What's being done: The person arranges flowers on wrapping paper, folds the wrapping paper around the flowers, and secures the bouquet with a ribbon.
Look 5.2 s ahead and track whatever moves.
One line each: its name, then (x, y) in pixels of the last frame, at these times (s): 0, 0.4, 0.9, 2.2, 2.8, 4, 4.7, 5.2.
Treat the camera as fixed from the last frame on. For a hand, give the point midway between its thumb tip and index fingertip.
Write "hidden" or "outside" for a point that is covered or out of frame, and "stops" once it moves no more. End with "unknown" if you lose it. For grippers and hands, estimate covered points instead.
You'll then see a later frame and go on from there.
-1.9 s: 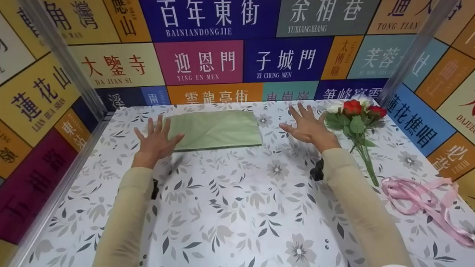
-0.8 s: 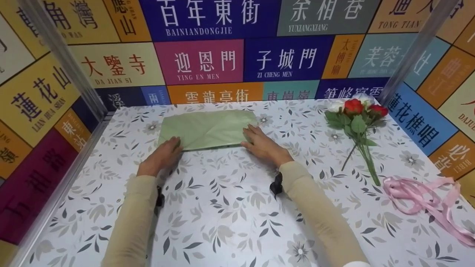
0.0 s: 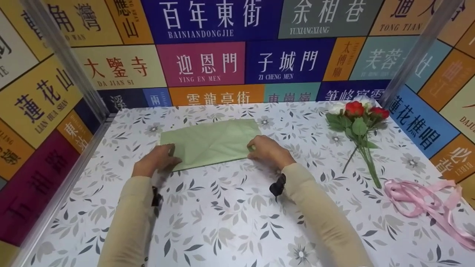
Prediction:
green and tan wrapping paper: (212, 144) (219, 157) (229, 175) (240, 162) (249, 157) (261, 171) (259, 177) (260, 176)
left hand: (183, 151) (186, 160) (197, 166) (221, 141) (266, 169) (225, 180) (224, 173) (223, 172)
right hand: (252, 149) (265, 156) (281, 161) (268, 132) (276, 153) (301, 197) (296, 184) (300, 181)

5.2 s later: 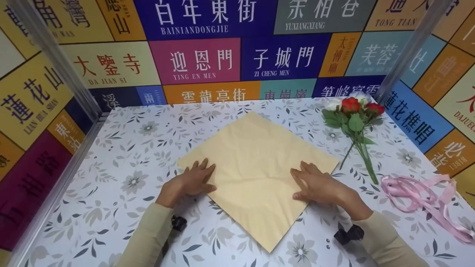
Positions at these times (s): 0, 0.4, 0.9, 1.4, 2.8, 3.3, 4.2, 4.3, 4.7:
bluish-white rose: (360, 131) (360, 131) (360, 131) (361, 132) (365, 128) (356, 116) (294, 114) (288, 115) (267, 122)
right hand: (297, 178) (302, 171) (357, 148) (373, 152) (364, 143) (355, 133) (300, 137) (295, 139) (277, 145)

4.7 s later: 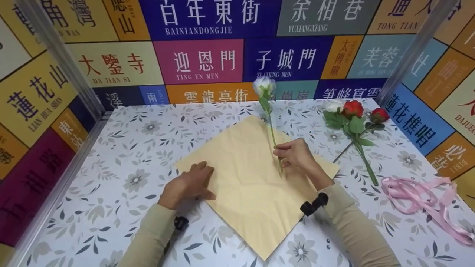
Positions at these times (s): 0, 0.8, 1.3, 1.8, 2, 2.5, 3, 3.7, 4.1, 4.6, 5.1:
bluish-white rose: (269, 122) (240, 130) (236, 132) stops
right hand: (278, 146) (251, 153) (245, 157) (245, 156) (248, 154) (272, 145) (307, 143) (348, 148) (366, 151) (369, 158) (370, 154)

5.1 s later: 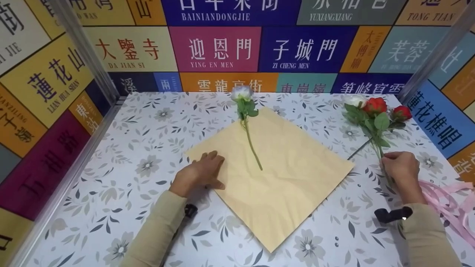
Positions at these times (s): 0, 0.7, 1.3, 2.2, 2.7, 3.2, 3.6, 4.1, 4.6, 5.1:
white rose: (372, 132) (367, 123) (347, 116) (305, 114) (281, 115) (264, 115) (257, 118) (261, 119) stops
right hand: (388, 154) (378, 146) (357, 141) (310, 137) (286, 137) (271, 136) (265, 140) (264, 140) (270, 135) (299, 131)

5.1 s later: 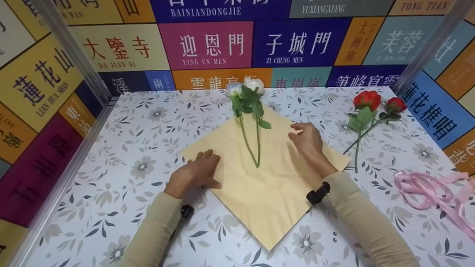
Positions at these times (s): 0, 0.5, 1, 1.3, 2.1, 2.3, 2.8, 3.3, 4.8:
large red rose: (361, 128) (361, 128) (361, 128) (360, 127) (357, 121) (348, 115) (313, 106) (282, 106) (248, 117)
right hand: (295, 127) (336, 131) (361, 144) (358, 149) (359, 141) (348, 136) (317, 128) (288, 129) (260, 135)

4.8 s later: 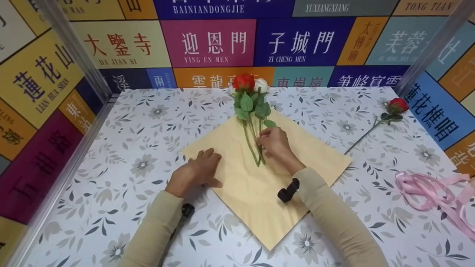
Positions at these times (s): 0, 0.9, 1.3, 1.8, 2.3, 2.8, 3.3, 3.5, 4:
small dark red rose: (375, 126) (375, 126) (375, 126) (375, 126) (376, 126) (375, 122) (370, 109) (368, 104) (347, 101)
right hand: (261, 134) (303, 127) (324, 130) (350, 131) (359, 142) (368, 145) unknown

